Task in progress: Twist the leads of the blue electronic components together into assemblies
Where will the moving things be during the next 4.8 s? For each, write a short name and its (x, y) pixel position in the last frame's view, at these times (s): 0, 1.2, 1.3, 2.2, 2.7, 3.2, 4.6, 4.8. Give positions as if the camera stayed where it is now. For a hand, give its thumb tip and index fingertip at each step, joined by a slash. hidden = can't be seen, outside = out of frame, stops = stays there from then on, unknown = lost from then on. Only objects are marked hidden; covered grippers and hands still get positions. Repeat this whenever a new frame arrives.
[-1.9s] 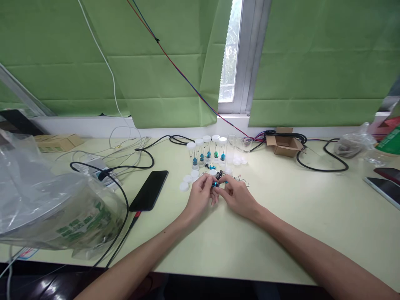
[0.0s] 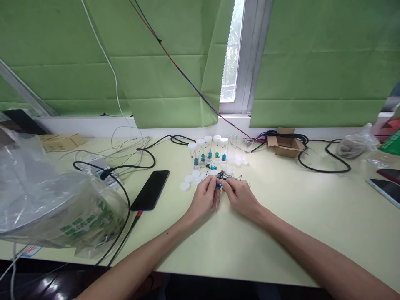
right hand: (222, 182)/(228, 194) (221, 182)/(228, 196) (222, 181)/(227, 195) (222, 183)/(228, 196) (219, 188)/(220, 187) (221, 184)/(229, 196) stops

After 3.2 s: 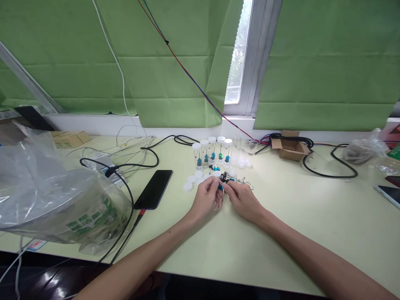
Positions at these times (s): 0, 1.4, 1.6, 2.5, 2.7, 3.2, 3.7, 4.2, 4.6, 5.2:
blue component with thin lead: (221, 187) (221, 188) (221, 188) (219, 187) (220, 187) (218, 185) (219, 187) (220, 185) (228, 196) (227, 193)
left hand: (223, 178)/(223, 189) (221, 179)/(222, 190) (221, 178)/(222, 190) (220, 179)/(222, 188) (221, 178)/(222, 190) (219, 176)/(221, 187) (223, 179)/(221, 189) (222, 177)/(222, 186) (231, 184)/(231, 196) (231, 187)/(230, 200)
right hand: (225, 185)/(232, 198) (225, 185)/(231, 197) (225, 184)/(229, 196) (223, 187)/(228, 196) (223, 185)/(231, 196) (222, 183)/(227, 195) (220, 185)/(224, 196) (222, 181)/(228, 195) (227, 178)/(226, 181) (228, 179)/(230, 186)

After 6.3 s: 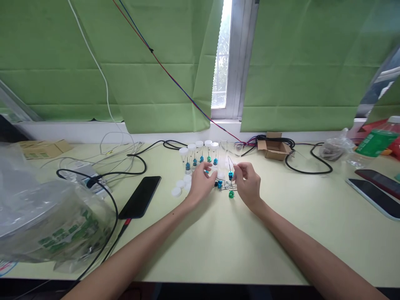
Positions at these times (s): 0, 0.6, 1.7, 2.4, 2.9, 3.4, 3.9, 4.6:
blue component with thin lead: (231, 176) (234, 176) (217, 183) (215, 186) (216, 185) (216, 186) (225, 174) (215, 182)
clear plastic vial: (223, 154) (222, 158) (204, 186) (205, 191) (205, 193) (205, 190) stops
left hand: (216, 171)/(213, 167) (227, 164)/(218, 162) (219, 188)/(213, 178) (218, 189)/(218, 188) (218, 194)/(221, 195) (221, 189)/(218, 185) (217, 188)/(216, 179) (215, 189)/(216, 176)
right hand: (236, 166)/(237, 170) (238, 165)/(238, 169) (229, 177)/(228, 180) (230, 175)/(227, 179) (224, 176)/(223, 183) (228, 172)/(231, 186) (242, 163)/(243, 176) (233, 167)/(237, 179)

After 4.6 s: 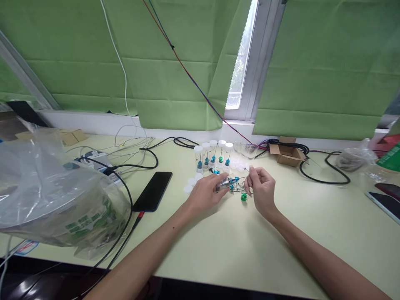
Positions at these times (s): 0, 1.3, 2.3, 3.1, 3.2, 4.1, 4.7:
blue component with thin lead: (230, 182) (224, 185) (219, 186) (217, 187) stops
right hand: (251, 168)/(253, 180) (242, 173)/(243, 181) (239, 173)/(240, 185) (238, 175)/(230, 178) (238, 176)/(229, 178) (236, 180)/(232, 182) (237, 179)/(234, 184)

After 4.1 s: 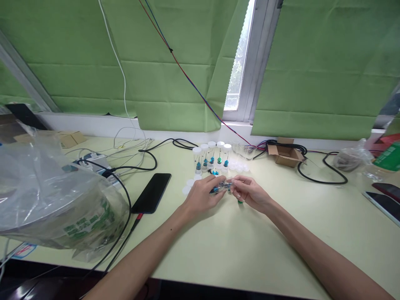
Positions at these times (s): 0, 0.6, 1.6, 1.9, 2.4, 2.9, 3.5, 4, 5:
blue component with thin lead: (216, 190) (215, 190) (215, 190) (214, 175) (217, 193) (217, 189) stops
clear plastic vial: (221, 187) (220, 187) (220, 184) (212, 177) (216, 189) (217, 183) stops
left hand: (223, 190)/(227, 180) (224, 190)/(227, 181) (227, 187)/(226, 177) (222, 176)/(219, 171) (224, 180)/(219, 178) (228, 186)/(222, 183) stops
right hand: (234, 181)/(230, 183) (235, 180)/(233, 185) (236, 175)/(232, 179) (235, 176)/(235, 184) (233, 180)/(234, 188) (235, 183)/(234, 186) (233, 191)/(235, 193) stops

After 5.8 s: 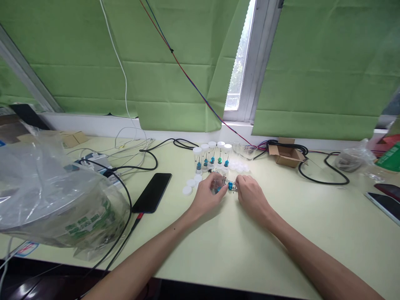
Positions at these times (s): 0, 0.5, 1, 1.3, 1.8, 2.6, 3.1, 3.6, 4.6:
clear plastic vial: (217, 183) (219, 185) (223, 190) (224, 191) (225, 191) (223, 189) (221, 187) stops
left hand: (226, 185)/(224, 182) (228, 186)/(225, 184) (231, 191)/(229, 188) (232, 194)/(231, 191) (233, 194)/(232, 190) (232, 190)/(230, 187) (232, 188)/(230, 187) (232, 188)/(230, 187) (231, 186)/(229, 180)
right hand: (240, 184)/(237, 188) (243, 174)/(240, 180) (251, 173)/(249, 178) (250, 176)/(247, 179) (245, 178)/(242, 182) (239, 178)/(237, 182) (236, 182)/(240, 192) (235, 187)/(236, 191) (232, 186)/(233, 193)

